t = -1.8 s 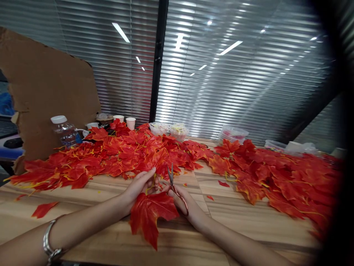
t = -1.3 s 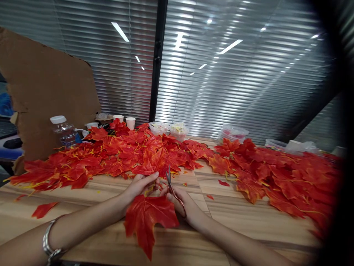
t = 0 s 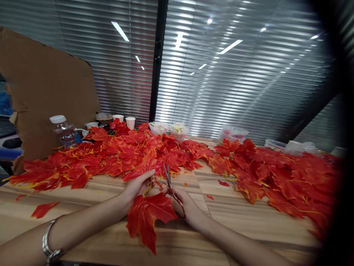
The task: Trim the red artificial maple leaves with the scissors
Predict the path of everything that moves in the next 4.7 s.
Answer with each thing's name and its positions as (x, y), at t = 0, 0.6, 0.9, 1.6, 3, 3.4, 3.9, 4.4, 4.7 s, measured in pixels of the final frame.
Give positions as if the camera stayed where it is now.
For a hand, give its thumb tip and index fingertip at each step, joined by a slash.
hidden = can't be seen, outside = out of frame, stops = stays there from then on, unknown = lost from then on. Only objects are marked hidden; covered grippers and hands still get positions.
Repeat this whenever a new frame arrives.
red artificial maple leaf sprig: (149, 211) (153, 213) (152, 213) (140, 228) (149, 210) stops
left hand: (156, 170)/(154, 176) (157, 172)/(157, 174) (157, 173)/(159, 175) (166, 187)/(167, 180) (155, 173)/(153, 168) (155, 172)/(151, 166) stops
right hand: (164, 198)/(164, 200) (163, 205)/(161, 199) (163, 207)/(161, 198) (165, 196)/(162, 197) (165, 193)/(163, 196) (161, 204)/(164, 209) (164, 198)/(164, 207) (163, 198)/(168, 211) (162, 199)/(167, 210)

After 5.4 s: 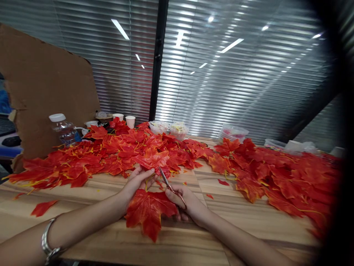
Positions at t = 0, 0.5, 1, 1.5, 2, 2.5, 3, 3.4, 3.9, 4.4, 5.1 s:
red artificial maple leaf sprig: (149, 206) (148, 207) (147, 205) (146, 203) (145, 203) (145, 204) (146, 205) (149, 210) (155, 214) (154, 214) (149, 216)
left hand: (154, 171)/(150, 166) (154, 170)/(150, 165) (152, 168)/(147, 166) (151, 168)/(145, 167) (151, 167)/(143, 167) (150, 167)/(142, 168) (153, 170)/(147, 168) (156, 173)/(153, 168) (160, 179)/(163, 179) (160, 178)/(163, 178) (159, 176)/(161, 177)
right hand: (166, 190)/(165, 203) (164, 198)/(164, 206) (164, 197)/(163, 206) (163, 195)/(164, 204) (164, 195)/(165, 204) (163, 195)/(164, 205) (163, 195)/(165, 204) (164, 193)/(163, 203) (168, 188)/(163, 197) (167, 189)/(165, 199) (168, 186)/(168, 198)

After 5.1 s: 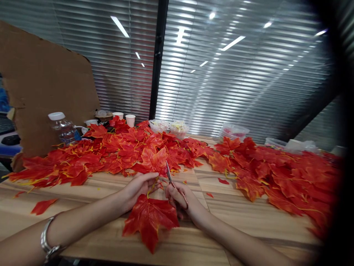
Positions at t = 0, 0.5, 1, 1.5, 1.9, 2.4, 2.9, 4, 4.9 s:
red artificial maple leaf sprig: (149, 214) (149, 214) (148, 214) (146, 215) (145, 216) (146, 216) (145, 218) (144, 223) (143, 225)
left hand: (159, 175)/(161, 176) (159, 175)/(160, 175) (158, 174)/(158, 177) (159, 175)/(157, 176) (158, 175)/(155, 176) (158, 174)/(155, 176) (160, 177)/(157, 180) (161, 180)/(160, 182) (163, 182)/(160, 185)
right hand: (168, 185)/(167, 197) (168, 186)/(167, 196) (165, 189)/(167, 199) (167, 188)/(166, 200) (166, 188)/(166, 198) (166, 189)/(166, 198) (165, 190)/(166, 199) (164, 193)/(165, 200) (166, 190)/(164, 199)

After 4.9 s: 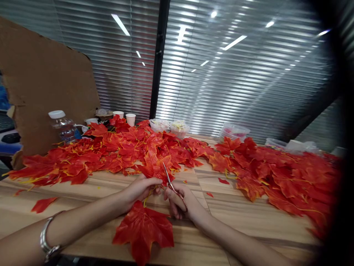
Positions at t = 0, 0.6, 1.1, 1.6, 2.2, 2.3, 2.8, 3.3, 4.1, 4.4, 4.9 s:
red artificial maple leaf sprig: (143, 224) (148, 227) (155, 224) (160, 226) (158, 228) (157, 228) (158, 230) (153, 230) (147, 212) (147, 208) (148, 201)
small metal scissors: (171, 187) (171, 187) (175, 183) (176, 184) (177, 184) (176, 184) (179, 182) (178, 181) (177, 182) (176, 183) (175, 183)
left hand: (163, 181)/(160, 184) (159, 171)/(166, 174) (159, 175)/(164, 174) (162, 179)/(166, 179) (164, 183)/(168, 179) (164, 183)/(167, 180) (164, 183)/(168, 181) (161, 180)/(164, 183) (157, 169)/(158, 165) (157, 166)/(154, 170) (154, 163)/(150, 168)
right hand: (166, 189)/(164, 198) (165, 189)/(166, 198) (169, 185)/(169, 194) (170, 184)/(170, 195) (172, 185)/(170, 195) (172, 185)/(170, 194) (174, 184)/(174, 199) (173, 184)/(172, 193) (173, 183)/(173, 193) (170, 184)/(171, 196) (169, 186)/(171, 195)

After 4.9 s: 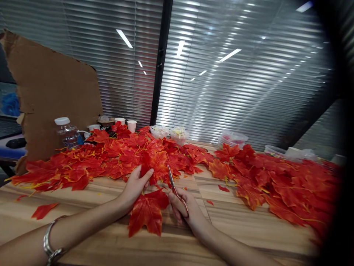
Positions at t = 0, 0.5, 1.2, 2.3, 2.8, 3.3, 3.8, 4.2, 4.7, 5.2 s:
red artificial maple leaf sprig: (148, 208) (148, 210) (149, 207) (148, 209) (148, 211) (147, 216) (145, 232) (144, 228) (143, 230) (142, 234)
small metal scissors: (175, 190) (173, 191) (171, 193) (170, 195) (170, 195) (171, 194) (173, 190) (173, 191) (174, 191) (176, 192)
left hand: (154, 169)/(151, 174) (156, 171)/(152, 175) (154, 170)/(150, 175) (155, 171)/(154, 172) (156, 173)/(156, 172) (158, 176)/(158, 178) (163, 184)/(162, 190) (162, 181)/(160, 184) (163, 183)/(161, 190) (165, 187)/(163, 196)
right hand: (169, 192)/(171, 202) (168, 193)/(170, 204) (166, 197)/(167, 208) (164, 201)/(165, 210) (162, 202)/(167, 210) (164, 199)/(166, 208) (167, 194)/(167, 203) (168, 195)/(168, 205) (169, 194)/(168, 204) (172, 193)/(168, 206)

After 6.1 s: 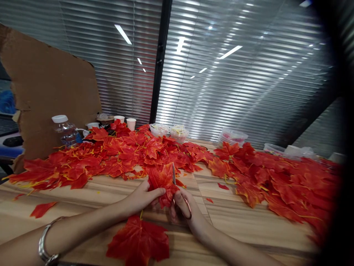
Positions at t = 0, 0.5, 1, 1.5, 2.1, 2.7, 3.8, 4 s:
red artificial maple leaf sprig: (139, 236) (139, 237) (140, 235) (146, 218) (150, 208) stops
left hand: (166, 188)/(161, 195) (167, 190)/(164, 193) (164, 187)/(162, 189) (157, 171)/(156, 175) (155, 169)/(154, 174) (155, 170)/(153, 173) stops
right hand: (175, 190)/(171, 205) (175, 190)/(170, 202) (177, 190)/(173, 201) (174, 190)/(173, 201) (170, 191)/(171, 201) (168, 193)/(170, 203) stops

